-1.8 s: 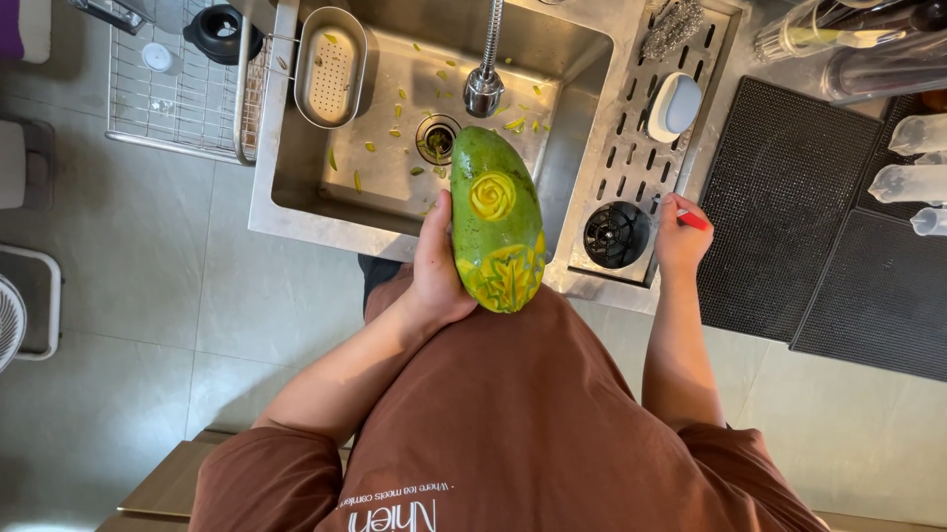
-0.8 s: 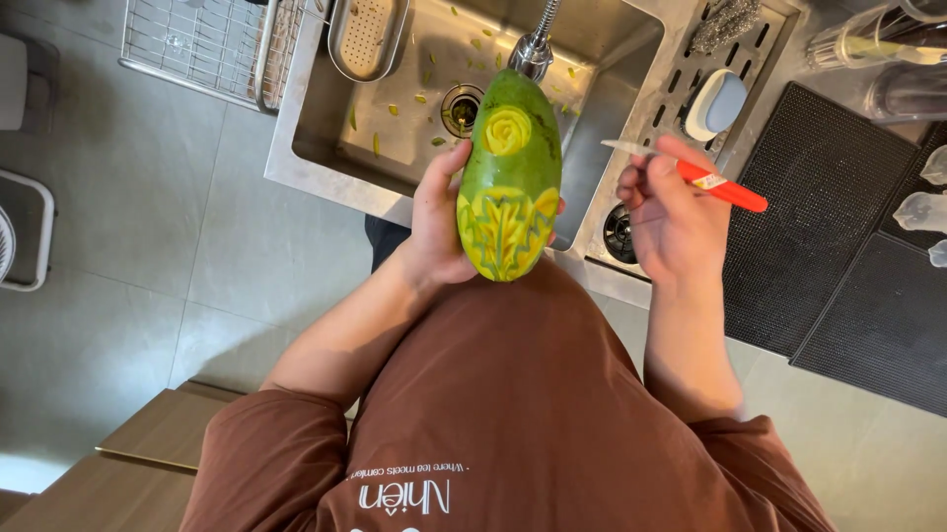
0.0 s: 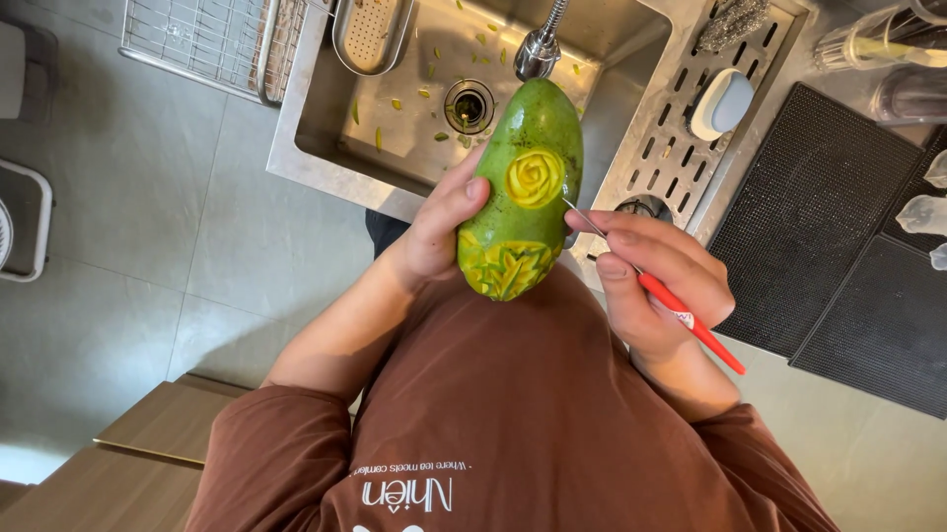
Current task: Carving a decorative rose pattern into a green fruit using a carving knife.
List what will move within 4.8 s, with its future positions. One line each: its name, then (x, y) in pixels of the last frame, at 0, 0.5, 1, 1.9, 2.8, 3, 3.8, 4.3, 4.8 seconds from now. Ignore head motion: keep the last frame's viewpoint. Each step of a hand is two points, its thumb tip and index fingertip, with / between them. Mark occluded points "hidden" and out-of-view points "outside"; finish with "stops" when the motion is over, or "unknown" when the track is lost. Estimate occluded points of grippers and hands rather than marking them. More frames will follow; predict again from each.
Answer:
carved green mango: (522, 192) (528, 182) (500, 186) (526, 168) (521, 164) (515, 136) (508, 160) (518, 165) (521, 171)
red-handled carving knife: (654, 287) (663, 261) (632, 263) (654, 254) (677, 256) (829, 399) (710, 242) (647, 272) (648, 285)
left hand: (483, 187)/(523, 127) (498, 163)/(536, 104) (472, 164)/(522, 124) (493, 161)/(520, 90) (488, 152)/(512, 87) (468, 120)/(547, 102) (471, 166)/(513, 109) (495, 195)/(506, 98) (508, 209)/(510, 103)
right hand: (596, 255)/(606, 238) (590, 218)/(593, 208) (571, 228)/(578, 210) (599, 217)/(603, 204) (614, 209)/(617, 200) (652, 347)/(692, 292) (635, 204)/(644, 177) (575, 225)/(583, 216) (573, 231)/(579, 220)

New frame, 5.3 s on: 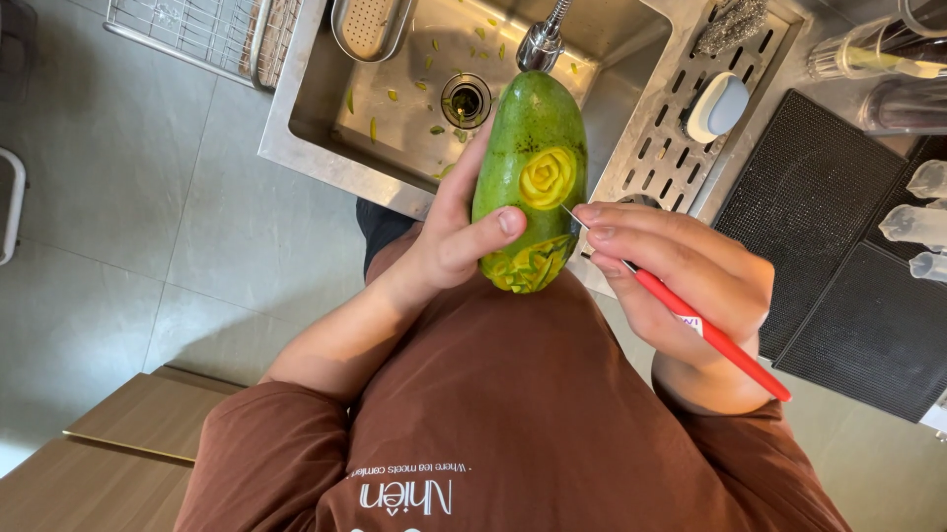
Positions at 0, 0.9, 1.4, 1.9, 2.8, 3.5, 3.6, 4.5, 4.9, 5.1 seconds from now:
carved green mango: (533, 182) (533, 181) (532, 182) (531, 182) (532, 185) (541, 200) (543, 201) (548, 222) (551, 241) (551, 257)
red-handled carving knife: (675, 303) (632, 307) (623, 304) (620, 303) (622, 306) (653, 318) (659, 320) (689, 329) (719, 339) (738, 354)
left hand: (521, 221)/(519, 109) (515, 203)/(516, 104) (511, 199)/(516, 100) (511, 199)/(515, 101) (506, 202)/(528, 117) (506, 212)/(552, 145) (505, 218)/(551, 148) (507, 222)/(568, 173) (509, 229)/(582, 186) (512, 237)/(584, 222)
right hand: (586, 249)/(595, 237) (577, 261)/(576, 258) (569, 253)/(567, 255) (566, 252)/(562, 253) (582, 267)/(565, 256) (598, 290)/(586, 269) (603, 294)/(594, 272) (638, 305)/(618, 281) (663, 320)/(639, 294) (687, 338)/(653, 308)

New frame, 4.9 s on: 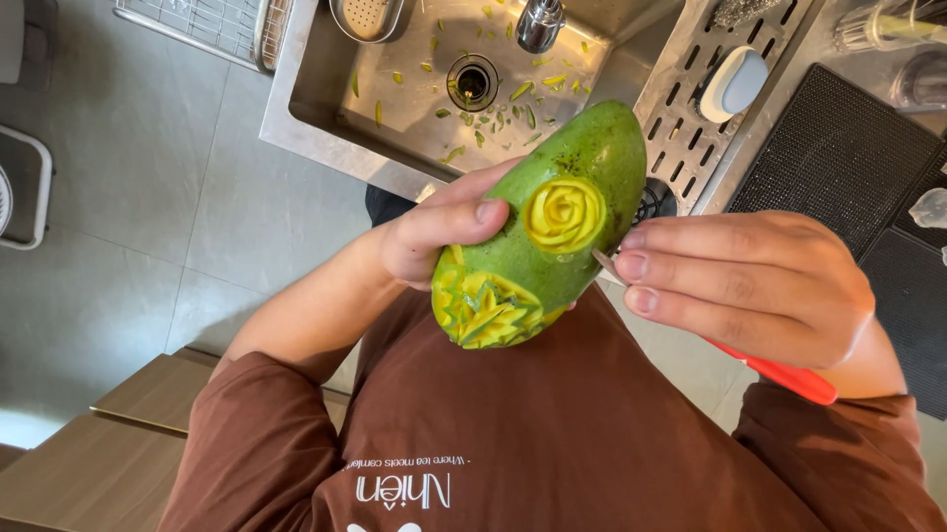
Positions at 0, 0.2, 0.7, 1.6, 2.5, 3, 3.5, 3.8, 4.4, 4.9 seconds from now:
carved green mango: (542, 229) (542, 245) (534, 282) (495, 302) (533, 154) (495, 133) (499, 139) (496, 136) stops
red-handled carving knife: (712, 331) (731, 346) (748, 385) (829, 378) (681, 122) (714, 241) (718, 245) (734, 230) (739, 208) (743, 227)
left hand: (496, 215)/(576, 173) (499, 224)/(578, 210) (508, 241)/(575, 253) (479, 238)/(549, 262) (570, 240)/(485, 74) (524, 221)/(507, 131) (529, 229)/(518, 140) (528, 227)/(513, 137) (521, 227)/(497, 148) (522, 232)/(491, 127)
right hand: (654, 310)/(629, 284) (679, 329)/(644, 298) (686, 363)/(649, 334) (742, 327)/(715, 324) (679, 89)/(672, 56) (639, 208)/(639, 194) (632, 210)/(632, 203) (657, 217)/(658, 201) (665, 205)/(659, 191) (650, 218)/(651, 209)

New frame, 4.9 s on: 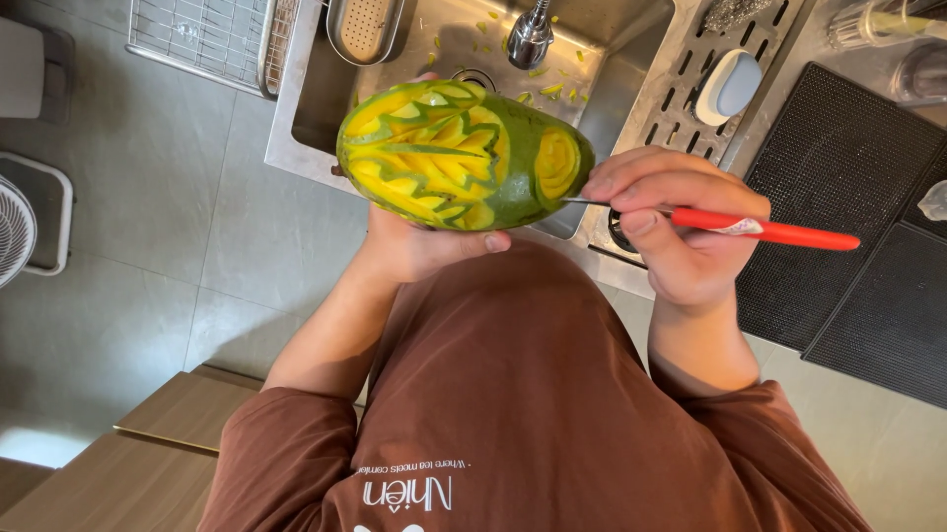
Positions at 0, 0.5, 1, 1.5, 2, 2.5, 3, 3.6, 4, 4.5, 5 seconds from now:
carved green mango: (462, 155) (443, 148) (425, 142) (442, 136) (443, 137) (438, 138) (438, 141) (447, 152) (456, 157) (458, 168) (477, 176)
red-handled carving knife: (712, 222) (710, 202) (715, 253) (602, 314) (597, 312) (596, 317) (605, 324) (612, 329) (610, 336) (613, 345) (624, 351)
left hand: (501, 241)/(459, 140) (500, 231)/(398, 74) (479, 224)/(435, 114) (471, 235)/(431, 119) (484, 233)/(441, 131) (480, 236)/(435, 125) (466, 231)/(429, 116) (443, 237)/(453, 122) (430, 223)/(467, 112) (431, 234)/(479, 111) (414, 228)/(518, 120)
right hand: (619, 220)/(620, 211) (699, 208)/(682, 200) (669, 215)/(664, 198) (544, 275)/(548, 264) (544, 285)/(539, 270) (556, 304)/(537, 279) (554, 293)/(542, 284) (555, 295)/(551, 288) (561, 308)/(545, 298) (563, 327)/(542, 309) (567, 336)/(546, 327)

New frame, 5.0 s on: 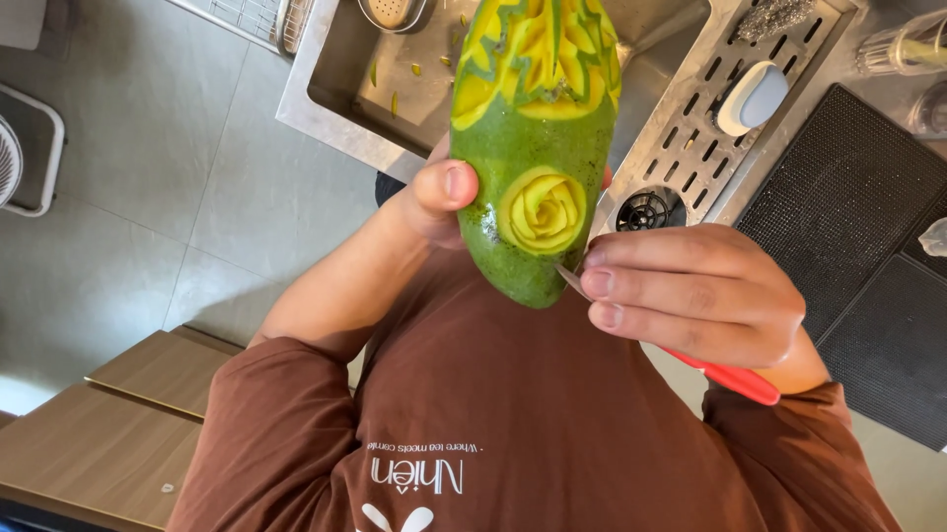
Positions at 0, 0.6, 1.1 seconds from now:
carved green mango: (536, 145) (551, 161) (564, 186)
red-handled carving knife: (666, 340) (662, 350) (677, 357)
left hand: (467, 187)/(583, 97) (474, 190)/(553, 187) (480, 188)/(558, 204)
right hand: (607, 319)/(586, 308) (607, 332)/(577, 319) (604, 346)/(589, 331)

